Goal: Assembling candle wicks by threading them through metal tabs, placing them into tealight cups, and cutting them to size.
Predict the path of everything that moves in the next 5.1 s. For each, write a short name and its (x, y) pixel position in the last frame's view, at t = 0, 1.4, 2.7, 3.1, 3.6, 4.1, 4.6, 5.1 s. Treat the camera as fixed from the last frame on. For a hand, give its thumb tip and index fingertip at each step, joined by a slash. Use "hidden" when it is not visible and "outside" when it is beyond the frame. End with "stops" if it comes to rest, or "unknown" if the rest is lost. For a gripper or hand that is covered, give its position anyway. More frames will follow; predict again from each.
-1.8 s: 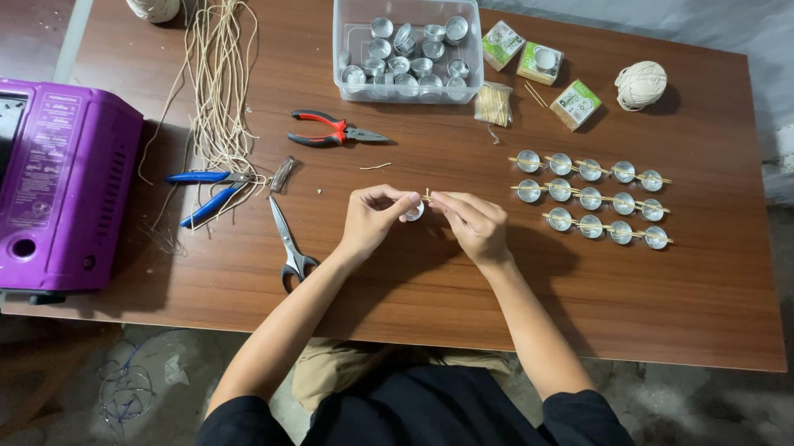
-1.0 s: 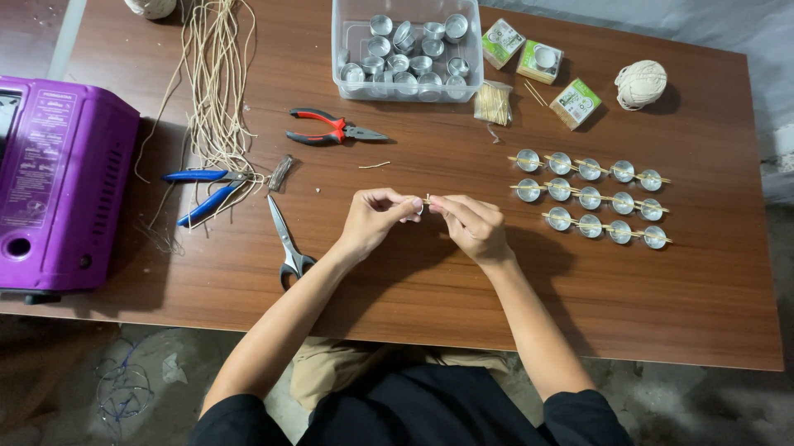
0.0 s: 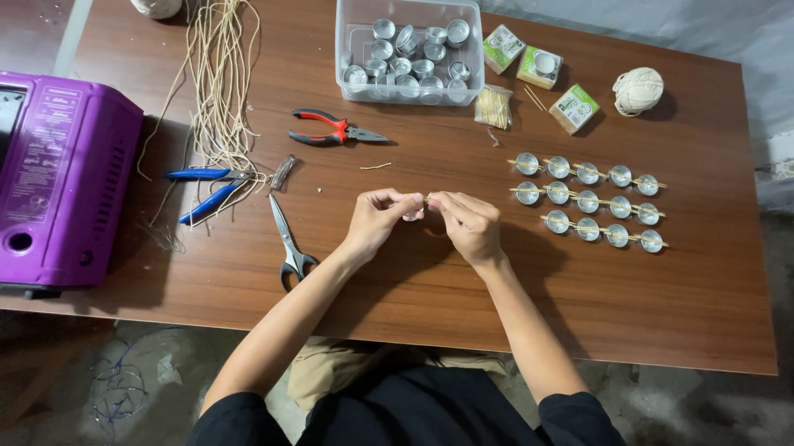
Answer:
metal tealight cup with wick and wooden holder: (417, 208) (412, 211) (411, 212) (414, 209) (439, 218) (516, 222) (525, 220) (529, 221)
left hand: (424, 201)/(420, 203) (395, 212)/(395, 208) (393, 207)/(393, 203) (391, 198)/(387, 192) (398, 203)/(385, 192) stops
right hand: (433, 200)/(429, 199) (426, 213)/(420, 211) (424, 224)/(427, 205) (411, 231)/(418, 198) (438, 235)/(445, 208) (514, 240)/(519, 212) (526, 239)/(528, 210) (529, 239)/(533, 211)

